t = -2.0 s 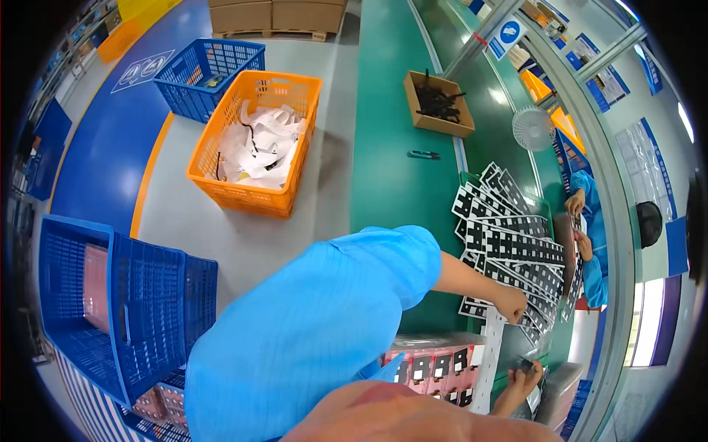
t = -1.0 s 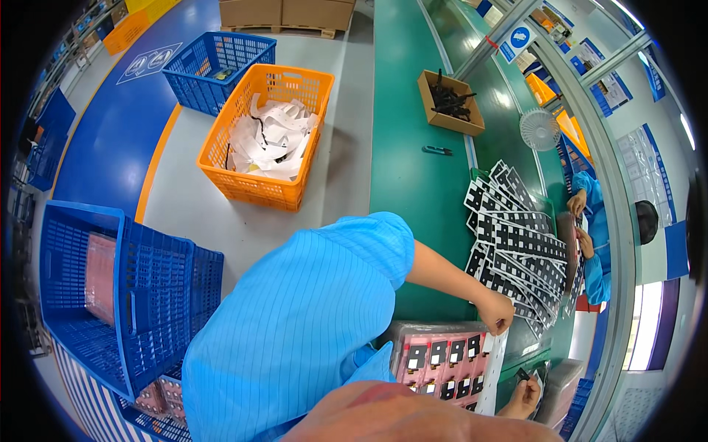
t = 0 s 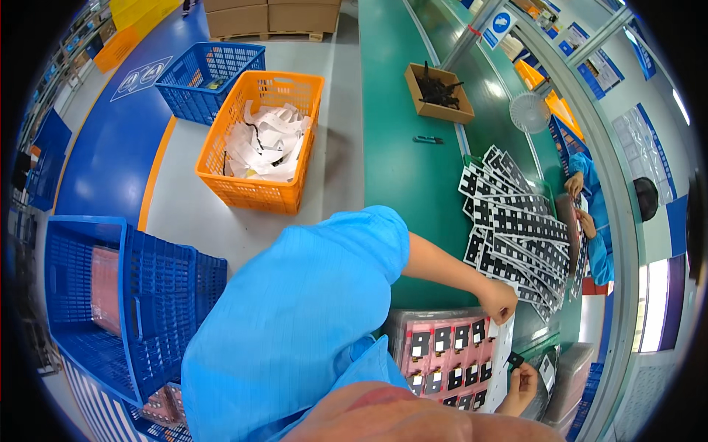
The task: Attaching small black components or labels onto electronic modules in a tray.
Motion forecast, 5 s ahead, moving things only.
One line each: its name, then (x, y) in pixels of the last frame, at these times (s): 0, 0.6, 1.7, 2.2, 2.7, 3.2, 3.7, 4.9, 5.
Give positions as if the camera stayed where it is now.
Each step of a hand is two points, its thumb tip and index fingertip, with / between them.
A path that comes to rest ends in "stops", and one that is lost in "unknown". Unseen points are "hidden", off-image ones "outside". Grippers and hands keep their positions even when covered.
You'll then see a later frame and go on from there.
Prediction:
black adhesive label: (514, 360) (494, 334) (484, 319) (481, 318) (481, 318) (481, 318) (482, 318) (482, 319) (486, 328)
left hand: (494, 325)/(495, 323) (473, 307)/(484, 308) (466, 312)/(486, 309) (464, 309)/(481, 304) (464, 309)/(482, 304) (464, 308)/(481, 304) (466, 309)/(482, 305) (466, 314)/(483, 313) (469, 310)/(487, 309)
right hand: (515, 371)/(519, 368) (490, 339)/(493, 338) (481, 315)/(478, 316) (479, 314)/(477, 315) (479, 314)/(477, 314) (479, 314)/(477, 315) (477, 314)/(477, 316) (481, 322)/(482, 327) (496, 337)/(493, 337)

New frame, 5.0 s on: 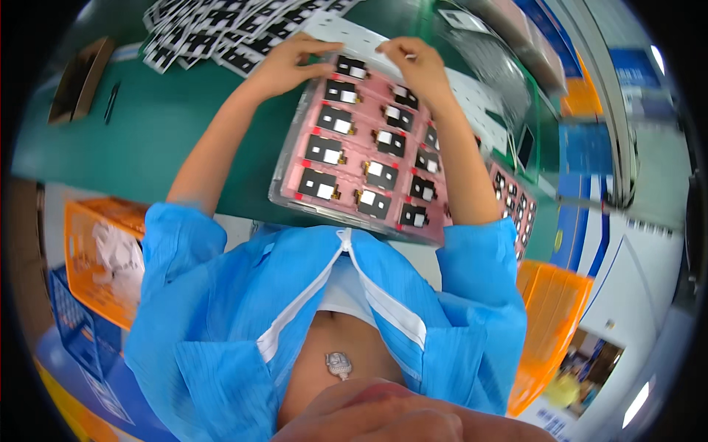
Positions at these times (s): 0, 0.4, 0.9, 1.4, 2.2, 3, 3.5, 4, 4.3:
pink tray of black-labelled modules: (376, 149) (376, 149) (376, 149) (376, 149) (376, 149) (376, 149) (376, 149) (417, 136) (415, 135)
display module with black label: hidden (455, 231) (455, 231) (452, 232) (445, 218) hidden hidden hidden hidden
left hand: (328, 72)/(340, 47) (299, 90)/(280, 95) (285, 89)/(274, 94) (283, 79)/(267, 93) (279, 79)/(262, 93) (316, 84)/(306, 86) (325, 69)/(315, 82) stops
right hand: (388, 51)/(386, 53) (480, 177)/(477, 181) (478, 209)/(477, 195) (445, 238)/(461, 223) (445, 222)/(462, 215) (481, 188)/(482, 186) (483, 169)/(483, 170) stops

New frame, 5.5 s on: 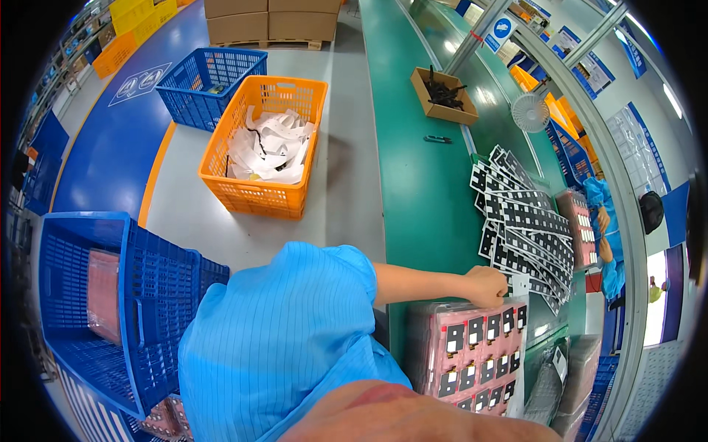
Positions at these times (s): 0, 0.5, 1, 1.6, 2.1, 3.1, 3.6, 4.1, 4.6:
pink tray of black-labelled modules: (478, 373) (503, 386) (510, 425) outside outside outside outside outside outside
left hand: (495, 299)/(485, 295) (524, 293)/(511, 288) (557, 343)/(543, 335) outside/(457, 440) (438, 439)/(435, 434) outside/(443, 430) outside/(438, 433) (529, 275)/(530, 280) (461, 279)/(463, 288)
right hand: (473, 427)/(468, 430) outside outside outside outside outside outside outside outside/(442, 429)

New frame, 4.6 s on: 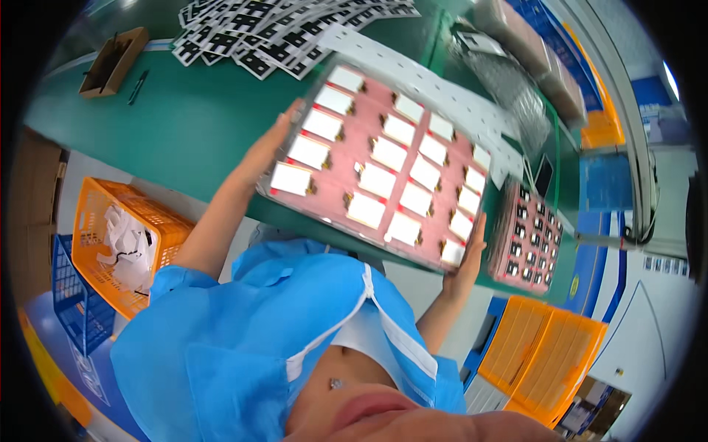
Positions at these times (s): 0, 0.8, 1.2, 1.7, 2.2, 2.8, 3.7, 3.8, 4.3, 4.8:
long strip of black labels: hidden outside outside outside (530, 59) (406, 62) (400, 62) (400, 62) (400, 62) hidden
black adhesive label: hidden hidden hidden hidden hidden (485, 116) (480, 121) (478, 120) (499, 117) (484, 246)
left hand: (283, 106)/(308, 100) (257, 15)/(239, 6) (260, 19)/outside outside (523, 30)/(534, 28) (325, 12)/outside (472, 124)/(477, 106) (470, 123)/(476, 104) (471, 124)/(478, 106) (471, 138)/(474, 126)
right hand: (491, 239)/(481, 211) (530, 280)/(527, 267) (527, 266)/(525, 256) (548, 198)/(545, 188) (486, 98)/(535, 94) (485, 131)/(480, 118) (479, 117)/(484, 112) (478, 116)/(483, 112) (503, 123)/(504, 121) (492, 247)/(500, 242)

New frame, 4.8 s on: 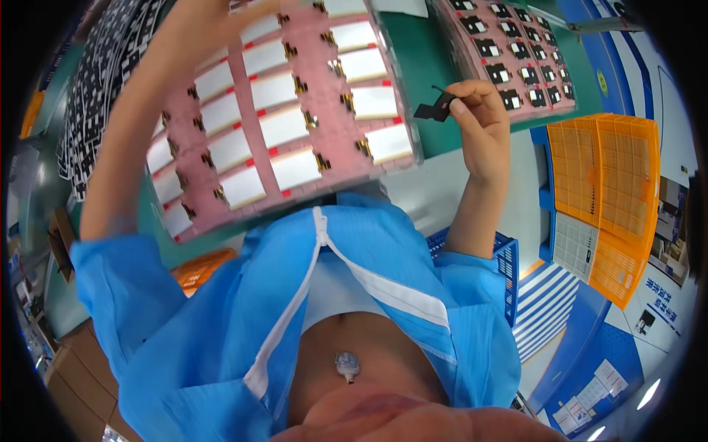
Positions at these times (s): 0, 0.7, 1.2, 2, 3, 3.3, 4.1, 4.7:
black adhesive label: (436, 107) (404, 141) (397, 145) (393, 148) (391, 146) (390, 145) (387, 146) (385, 149)
left hand: (297, 9)/outside (370, 161)/(369, 127) stops
right hand: (450, 100)/(456, 88) (420, 117)/(420, 112) (413, 125)/(416, 120) (409, 126)/(411, 122) (402, 129)/(408, 126) (402, 128)/(408, 125) (399, 131)/(404, 124) (401, 130)/(404, 119)

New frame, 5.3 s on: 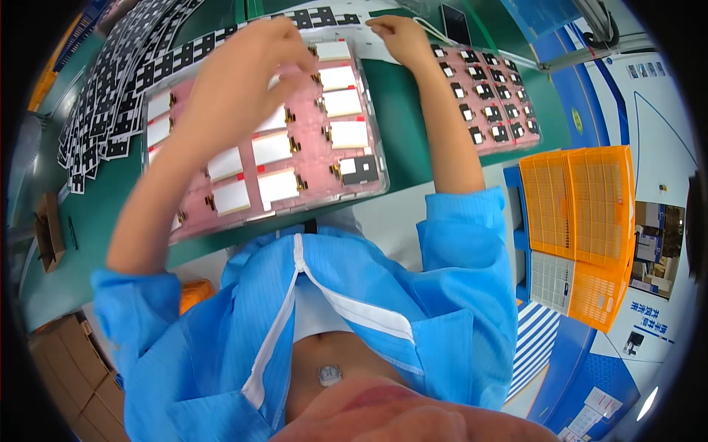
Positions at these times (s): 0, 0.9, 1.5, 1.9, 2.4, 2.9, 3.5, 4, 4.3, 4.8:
black adhesive label: (347, 20) (341, 24) (349, 26) (355, 16) (376, 130) (368, 134) (354, 137) stops
left hand: (294, 81)/(302, 64) (333, 36)/(344, 16) (342, 19)/(344, 17) (342, 16)/(346, 13) (314, 65)/(312, 60) (320, 150)/(329, 121) stops
right hand: (375, 28)/(369, 23) (351, 26)/(353, 23) (352, 23)/(354, 19) (361, 18)/(365, 14) (396, 121)/(399, 109) (383, 127)/(385, 122) (368, 128)/(369, 124) (366, 129)/(367, 124) stops

